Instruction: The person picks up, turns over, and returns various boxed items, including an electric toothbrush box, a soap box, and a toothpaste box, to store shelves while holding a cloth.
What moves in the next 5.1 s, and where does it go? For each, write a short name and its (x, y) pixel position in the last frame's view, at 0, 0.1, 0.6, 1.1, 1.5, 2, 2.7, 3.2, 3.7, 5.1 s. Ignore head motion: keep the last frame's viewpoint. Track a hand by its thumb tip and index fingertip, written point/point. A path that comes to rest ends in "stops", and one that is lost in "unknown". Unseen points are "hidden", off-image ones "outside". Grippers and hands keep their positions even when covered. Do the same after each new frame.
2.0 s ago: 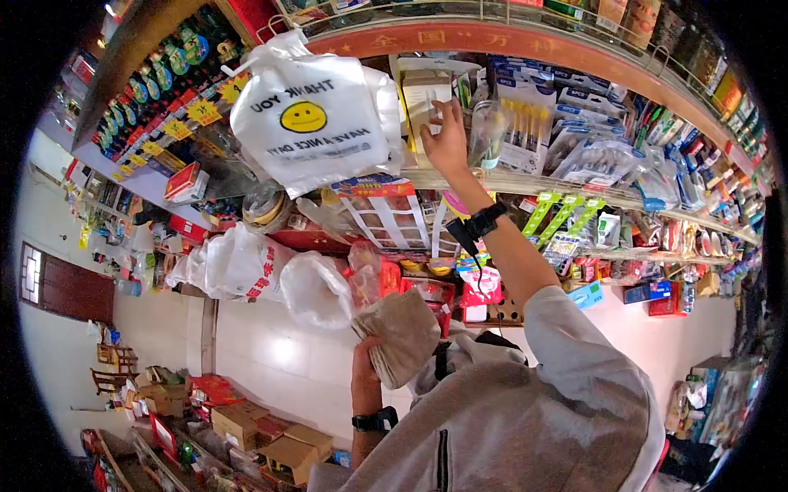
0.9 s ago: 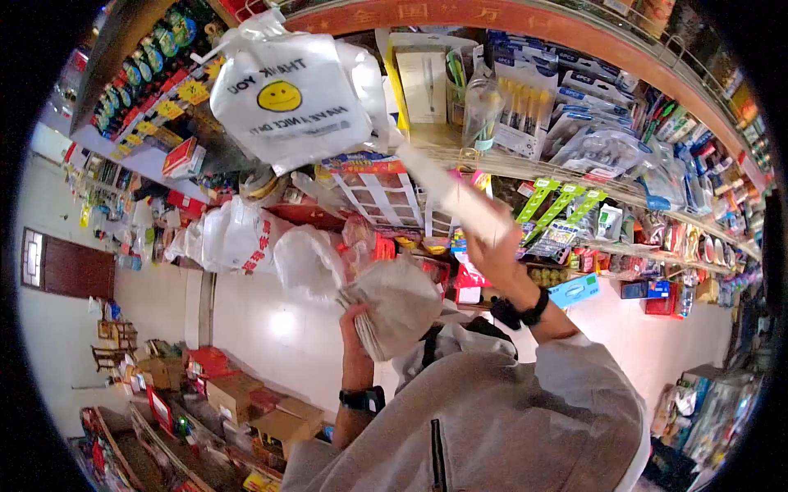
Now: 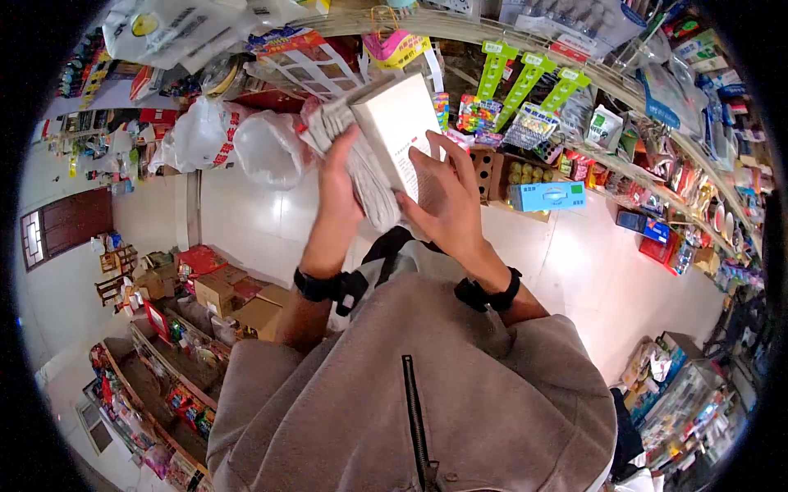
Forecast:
folded grey cloth: (359, 166) (344, 170) (314, 273) (272, 296) (285, 308) (255, 296) (261, 303) (247, 297) (264, 305) (281, 308)
white electric toothbrush box: (401, 135) (390, 146) (315, 222) (301, 289) (319, 290) (305, 294) (282, 275) (278, 289) (297, 282) (288, 288)
left hand: (353, 128)/(371, 117) (332, 131)/(352, 115) (307, 259)/(314, 231) (280, 313)/(265, 287) (280, 314)/(278, 290) (245, 294)/(245, 273) (245, 288)/(258, 278) (235, 288)/(242, 270) (264, 318)/(267, 300) (271, 303)/(276, 284)
right hand: (406, 197)/(416, 153) (398, 210)/(402, 170) (321, 251)/(323, 221) (310, 301)/(305, 276) (337, 306)/(327, 283) (311, 315)/(312, 291) (281, 288)/(292, 257) (286, 319)/(280, 271) (289, 304)/(300, 265) (279, 309)/(296, 258)

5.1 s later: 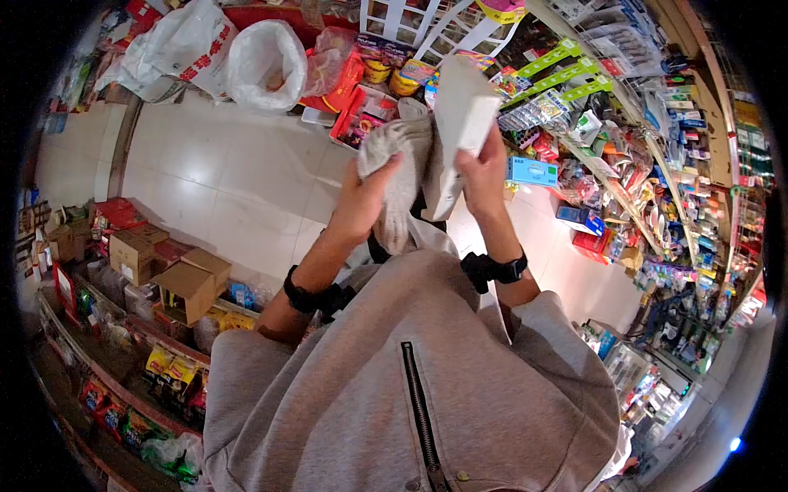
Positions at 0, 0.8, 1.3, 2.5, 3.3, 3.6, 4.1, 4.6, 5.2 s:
folded grey cloth: (399, 172) (388, 131) (359, 139) (377, 186) (371, 181) (378, 183) (374, 184) (385, 169) (403, 174)
white electric toothbrush box: (461, 129) (444, 152) (439, 149) (486, 164) (499, 147) (507, 133) (512, 120) (505, 129) (555, 113)
left hand: (395, 156)/(395, 138) (385, 162)/(388, 115) (361, 156)/(366, 124) (363, 148)/(382, 139) (345, 149)/(372, 143) (344, 152)/(368, 146) (343, 160)/(368, 148) (356, 149)/(382, 135) (372, 147)/(395, 140)
right hand: (449, 151)/(474, 102) (435, 189)/(445, 122) (429, 184)/(433, 122) (510, 182)/(522, 138) (515, 161)/(539, 130) (502, 132)/(542, 124) (560, 125)/(552, 105) (568, 133)/(533, 106) (523, 120)/(569, 120)

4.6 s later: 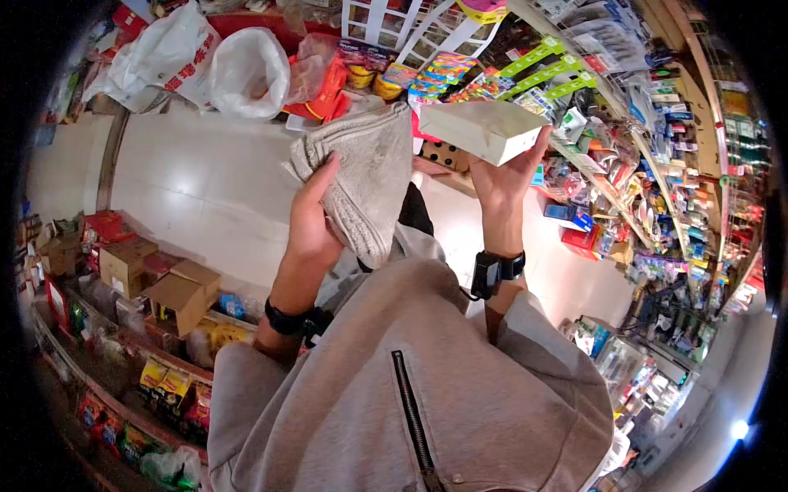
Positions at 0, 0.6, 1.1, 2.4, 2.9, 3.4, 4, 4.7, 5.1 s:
folded grey cloth: (363, 176) (383, 180) (367, 159) (397, 125) (379, 129) (377, 136) (373, 140) (371, 142) (392, 114)
white electric toothbrush box: (484, 129) (505, 120) (545, 21) outside outside stops
left hand: (333, 157)/(360, 141) (350, 154)/(375, 146) (335, 143)/(351, 133) (363, 115)/(366, 106) (342, 117)/(346, 107) (342, 129)/(348, 117) (339, 134)/(345, 122) (336, 138)/(342, 125) (357, 103)/(360, 92)
right hand: (551, 131)/(513, 105) (504, 119)/(552, 118) (544, 6)/(597, 20) outside outside outside outside outside unknown

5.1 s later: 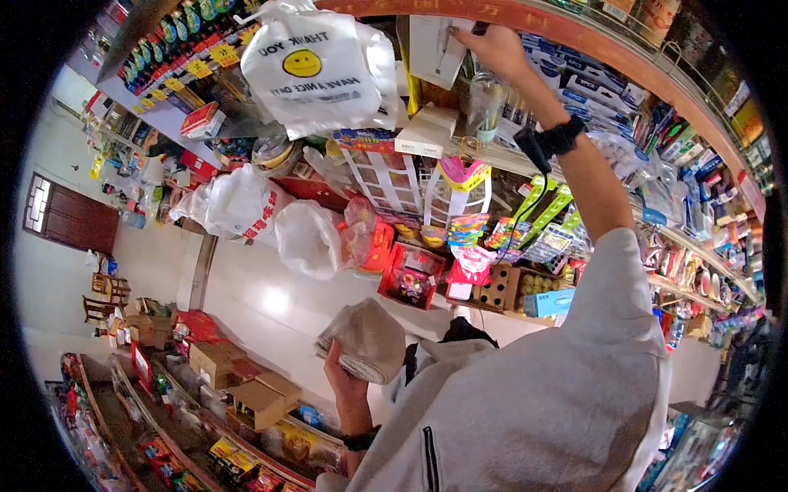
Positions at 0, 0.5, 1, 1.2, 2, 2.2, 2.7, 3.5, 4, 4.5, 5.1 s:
folded grey cloth: (364, 341) (358, 326) (343, 353) (342, 366) (348, 369) (324, 355) (298, 355) (318, 375) (319, 385) (322, 372) (326, 374)
white electric toothbrush box: (437, 49) (488, 190) (439, 326) (388, 357) (318, 425) (309, 429) (316, 422) (296, 394) (294, 401) (347, 380) (333, 390)
left hand: (334, 341)/(344, 324) (331, 320)/(346, 304) (321, 341)/(340, 327) (323, 348)/(343, 334) (322, 346)/(339, 335) (307, 343)/(325, 331) (279, 348)/(294, 333) (306, 366)/(325, 350) (300, 362)/(324, 352) (304, 359)/(324, 345) (314, 365)/(326, 345)
right hand: (457, 39)/(470, 30) (562, 171)/(562, 157) (486, 301)/(473, 282) (448, 330)/(453, 309) (361, 405)/(382, 397) (354, 420)/(356, 404) (370, 423)/(353, 411) (340, 384)/(336, 367) (337, 395)/(327, 380) (393, 362)/(388, 348) (373, 370)/(376, 356)

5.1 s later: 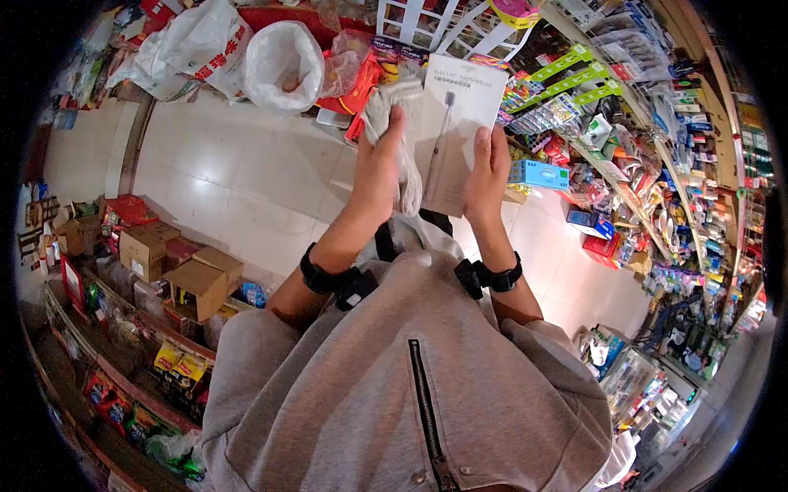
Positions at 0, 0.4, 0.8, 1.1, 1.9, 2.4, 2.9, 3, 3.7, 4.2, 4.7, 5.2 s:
folded grey cloth: (396, 138) (400, 154) (422, 138) (421, 134) (376, 148) (388, 178) (395, 169) (403, 171) (413, 190) (392, 157) (403, 136) (349, 155)
white electric toothbrush box: (456, 133) (467, 121) (458, 102) (459, 105) (442, 148) (421, 143) (443, 140) (452, 146) (450, 144) (453, 153) (440, 161) (522, 116)
left hand: (398, 108)/(398, 98) (396, 130)/(396, 120) (428, 128)/(422, 111) (410, 114)/(410, 104) (354, 111)/(377, 106) (379, 126)/(406, 123) (404, 150)/(412, 134) (404, 157)/(413, 147) (412, 152)/(418, 143) (383, 120)/(391, 112) (404, 154)/(401, 134) (323, 134)/(338, 124)
right hand: (480, 130)/(471, 121) (492, 122)/(489, 116) (454, 131)/(474, 114) (452, 134)/(475, 116) (468, 131)/(458, 125) (412, 182)/(458, 124) (433, 165)/(471, 111) (452, 153)/(477, 103) (497, 151)/(492, 136) (464, 178)/(484, 155) (444, 178)/(450, 148) (562, 124)/(556, 111)

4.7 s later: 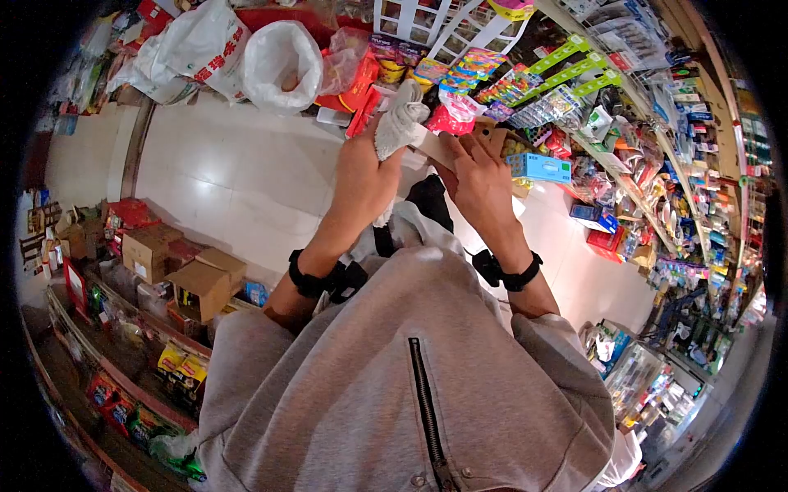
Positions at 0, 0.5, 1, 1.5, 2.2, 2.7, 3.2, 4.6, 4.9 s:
folded grey cloth: (399, 123) (346, 145) (394, 173) (380, 151) (403, 185) (397, 170) (459, 148) outside outside
white electric toothbrush box: (437, 148) (518, 100) (468, 121) (525, 136) (489, 128) (475, 151) (528, 104) outside outside
left hand: (400, 141)/(397, 122) (319, 124)/(335, 115) (367, 122)/(393, 118) (341, 119)/(371, 114) (377, 134)/(399, 131) (381, 135)/(400, 133) (458, 115)/(466, 122) outside outside
right hand: (442, 165)/(447, 134) (558, 106)/(553, 94) (446, 146)/(465, 122) (525, 152)/(544, 135) (504, 139)/(510, 127) (470, 179)/(481, 125) (561, 93)/(517, 89) outside outside

